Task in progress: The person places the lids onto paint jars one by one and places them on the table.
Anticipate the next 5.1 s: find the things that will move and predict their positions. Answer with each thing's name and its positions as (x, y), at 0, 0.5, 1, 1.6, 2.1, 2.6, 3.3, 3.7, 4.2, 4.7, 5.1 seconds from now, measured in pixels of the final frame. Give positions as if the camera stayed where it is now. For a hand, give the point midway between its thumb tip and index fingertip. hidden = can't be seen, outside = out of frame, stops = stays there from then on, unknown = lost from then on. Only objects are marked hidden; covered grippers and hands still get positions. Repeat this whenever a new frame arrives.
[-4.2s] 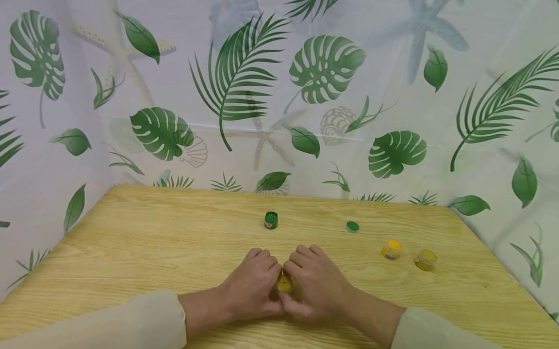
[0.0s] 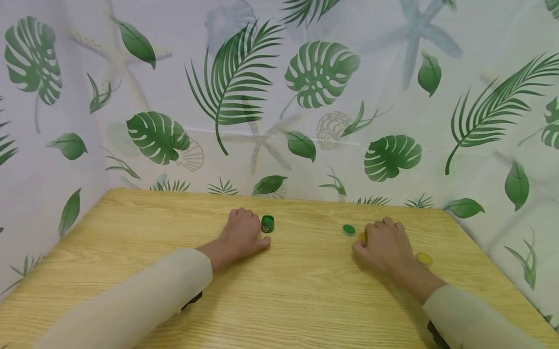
green paint jar: (267, 224) (267, 224) (267, 225) (261, 237) (252, 255) (275, 284) (285, 295) stops
green jar lid: (348, 230) (348, 230) (345, 228) (326, 239) (319, 266) (314, 290) (292, 285) (290, 289) stops
left hand: (272, 231) (273, 226) (275, 224) (270, 237) (263, 256) (283, 283) (293, 289) unknown
right hand: (368, 237) (355, 225) (350, 229) (332, 238) (324, 261) (320, 284) (303, 279) (300, 281) (298, 285) (299, 287) (295, 285)

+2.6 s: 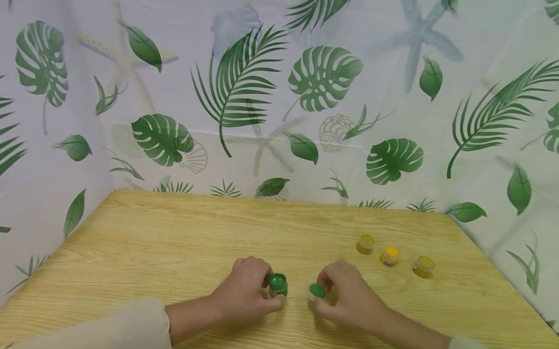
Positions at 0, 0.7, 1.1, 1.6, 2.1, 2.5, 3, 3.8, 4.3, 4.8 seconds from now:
green paint jar: (278, 285) (288, 296) stops
green jar lid: (317, 291) (295, 286) (293, 290) (292, 294) (293, 294) (290, 291) (289, 293) (288, 289) (289, 291) (290, 293)
left hand: (286, 284) (296, 290) unknown
right hand: (323, 286) (306, 280) (303, 282) (301, 286) stops

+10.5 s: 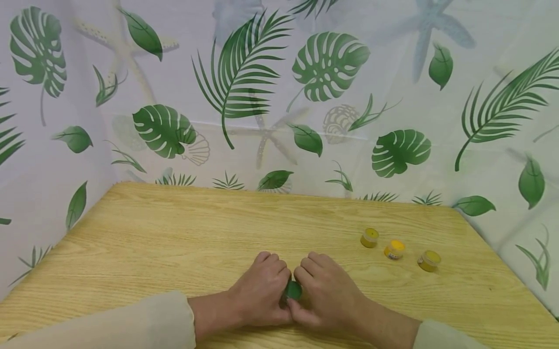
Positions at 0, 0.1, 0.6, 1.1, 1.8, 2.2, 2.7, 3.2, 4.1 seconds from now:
green paint jar: (292, 295) (292, 295) (291, 293) (292, 293) (294, 295) (294, 295) (307, 291) (341, 278) (380, 258)
green jar lid: (293, 291) (294, 291) (292, 288) (294, 289) (296, 292) (296, 292) (308, 287) (343, 274) (382, 253)
left hand: (297, 290) (298, 290) (298, 287) (299, 289) (300, 291) (296, 291) (284, 288) (254, 277) (214, 237)
right hand: (304, 284) (304, 285) (298, 281) (302, 280) (304, 284) (303, 283) (319, 282) (348, 266) (386, 237)

